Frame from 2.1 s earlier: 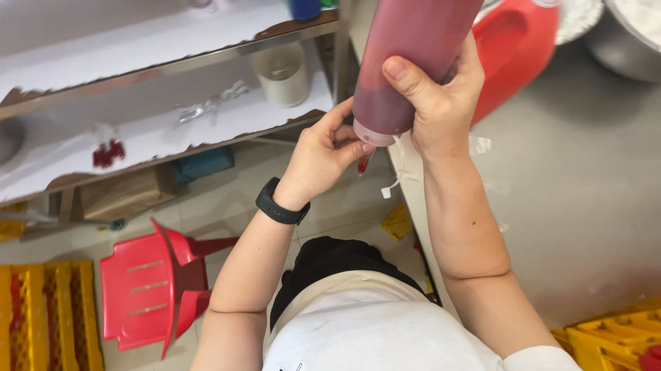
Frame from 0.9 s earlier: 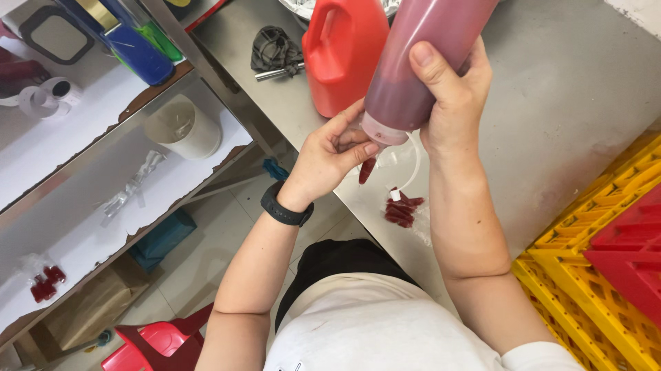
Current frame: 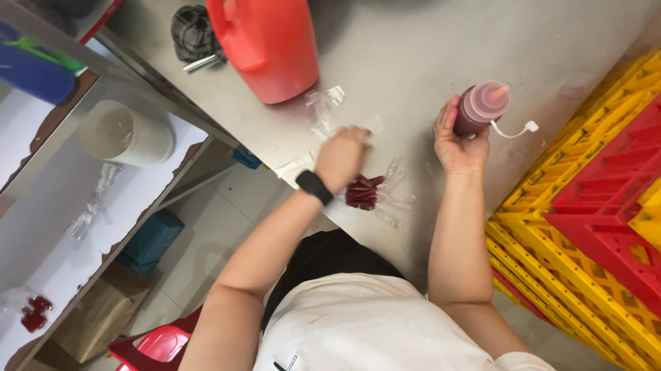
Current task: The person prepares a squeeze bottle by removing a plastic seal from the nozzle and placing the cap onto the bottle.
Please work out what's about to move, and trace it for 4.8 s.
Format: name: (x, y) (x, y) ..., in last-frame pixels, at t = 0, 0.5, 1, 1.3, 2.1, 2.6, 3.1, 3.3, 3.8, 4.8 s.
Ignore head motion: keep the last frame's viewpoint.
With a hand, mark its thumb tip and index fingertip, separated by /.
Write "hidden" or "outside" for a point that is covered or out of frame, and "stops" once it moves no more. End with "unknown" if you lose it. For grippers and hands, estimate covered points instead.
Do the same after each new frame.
squeeze bottle of red sauce: (477, 110) (469, 103) (469, 103) (469, 103) (469, 103) (469, 103) (469, 103) (469, 103) (469, 103) (446, 48)
small clear plastic sleeve: hidden (371, 104) (342, 76) (321, 71) (244, 122) (243, 118) (307, 111) (338, 136) (359, 128) (337, 168)
left hand: (370, 153)/(369, 137) (364, 114)/(361, 115) (345, 62)/(344, 54) (322, 49)/(327, 41) (236, 130)/(240, 126) (230, 128)/(241, 124) (301, 164)/(311, 156) (317, 187)/(321, 165) (355, 132)/(358, 129) (360, 140)/(361, 113)
right hand: (488, 113)/(456, 102) (481, 149)/(437, 141) (458, 138)/(443, 126) (395, 111)/(409, 86) (249, 109)/(256, 111) (245, 90)/(246, 90) (304, 75)/(310, 67) (355, 87)/(362, 81) (483, 125)/(443, 107) (436, 59)/(480, 5)

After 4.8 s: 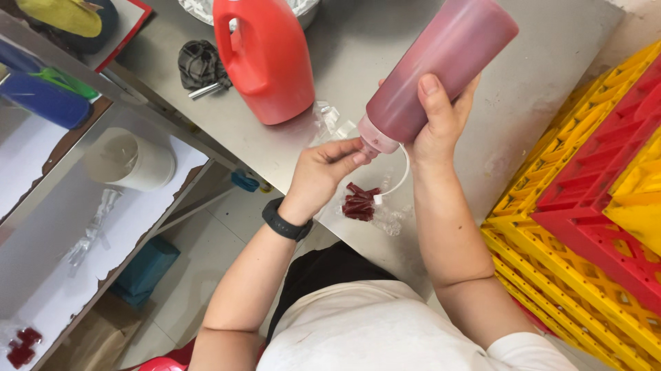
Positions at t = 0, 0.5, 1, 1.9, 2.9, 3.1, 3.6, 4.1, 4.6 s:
squeeze bottle of red sauce: (436, 72) (411, 63) (403, 68) (399, 64) (395, 64) (397, 59) (390, 62) (403, 53) (416, 47)
small clear plastic sleeve: (343, 180) (328, 198) (341, 189) (341, 191) (343, 177) (346, 173) (346, 173) (348, 177) (348, 179)
left hand: (364, 154)/(364, 131) (361, 160)/(336, 107) (354, 164)/(336, 117) (350, 168)/(336, 120) (346, 158)/(338, 115) (346, 158)/(340, 115) (350, 158)/(344, 113) stops
right hand: (428, 80)/(461, 38) (407, 74)/(431, 27) (400, 73)/(415, 36) (393, 71)/(412, 29) (372, 83)/(399, 34) (369, 83)/(400, 34) (356, 89)/(391, 32) (371, 78)/(402, 25) (398, 61)/(421, 15)

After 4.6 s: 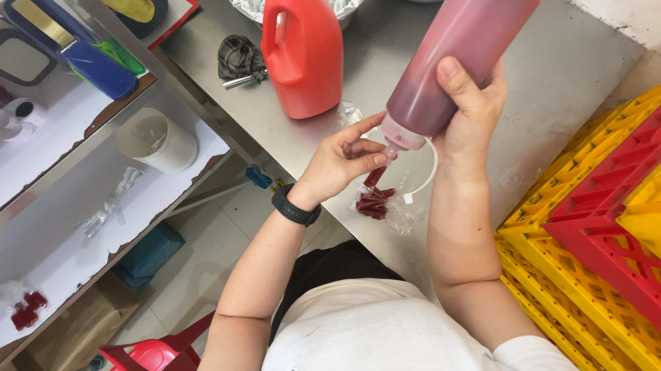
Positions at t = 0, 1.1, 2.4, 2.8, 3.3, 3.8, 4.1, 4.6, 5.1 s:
squeeze bottle of red sauce: (456, 57) (483, 152) (470, 133) stops
small clear plastic sleeve: (375, 176) (345, 240) stops
small clear plastic sleeve: hidden (365, 120) (261, 134) (178, 256) (116, 288) (59, 339) (91, 293) (195, 224) (350, 178)
left hand: (383, 158)/(384, 113) (361, 125)/(361, 112) (251, 139)/(249, 119) (110, 225)/(72, 210) (117, 300)/(109, 283) (56, 356)/(58, 349) (86, 310)/(93, 304) (179, 225)/(182, 203) (327, 231)/(329, 212)
right hand: (449, 62)/(470, 25) (501, 154)/(470, 144) (293, 147)/(276, 157) (223, 268)/(219, 263) (120, 279)/(119, 273) (66, 324)/(71, 321) (92, 276)/(97, 278) (192, 210)/(197, 202) (370, 128)/(381, 131)

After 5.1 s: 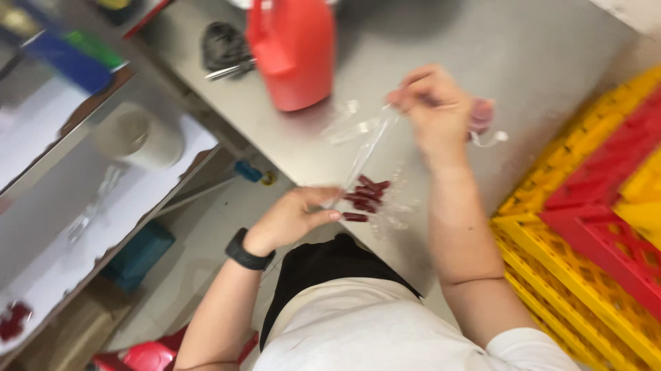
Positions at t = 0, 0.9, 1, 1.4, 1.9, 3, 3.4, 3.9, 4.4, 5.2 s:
squeeze bottle of red sauce: (478, 116) (494, 100) (500, 97) (462, 90) (489, 67) (406, 73) (415, 70) (417, 73) (422, 73) (415, 75)
small clear plastic sleeve: (367, 153) (349, 146) (344, 148) (345, 161) (344, 163) (342, 198) (326, 215) (336, 199) (345, 193) (348, 186)
left hand: (345, 208)/(345, 189) (381, 158)/(382, 148) (375, 159)/(377, 149) (361, 163)/(362, 151) (339, 170)/(341, 159) (362, 158)/(348, 121) (362, 154)/(340, 107) (364, 160)/(351, 114) (363, 159)/(352, 118) (359, 165)/(347, 132)
right hand: (387, 100)/(398, 103) (526, 108)/(492, 90) (528, 103)/(491, 80) (457, 104)/(458, 69) (497, 82)/(450, 60) (397, 75)/(415, 45) (417, 66)/(415, 47) (417, 69)/(418, 52) (418, 71)/(423, 52) (413, 74)/(415, 54)

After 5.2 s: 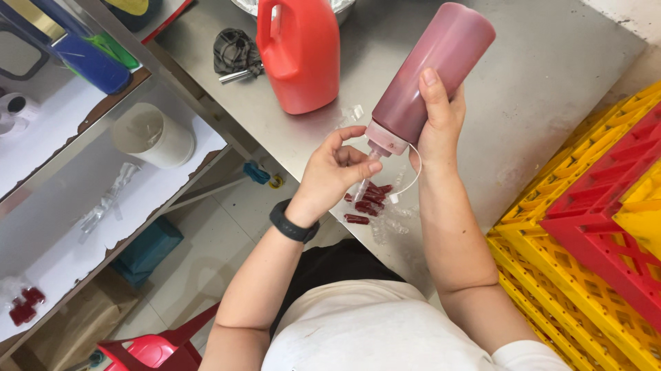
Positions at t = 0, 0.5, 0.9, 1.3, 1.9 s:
squeeze bottle of red sauce: (431, 77) (424, 77) (435, 74) (448, 76) (443, 74)
small clear plastic sleeve: (362, 185) (364, 179) (370, 177) (382, 177) (380, 177)
left hand: (374, 165)/(362, 133) (371, 162)/(364, 127) (378, 160)/(374, 123) (388, 162)/(385, 116) (388, 164)/(386, 114)
right hand: (432, 75)/(432, 56) (413, 89)/(435, 48) (412, 88)/(446, 40) (418, 91)/(454, 44) (416, 87)/(451, 38)

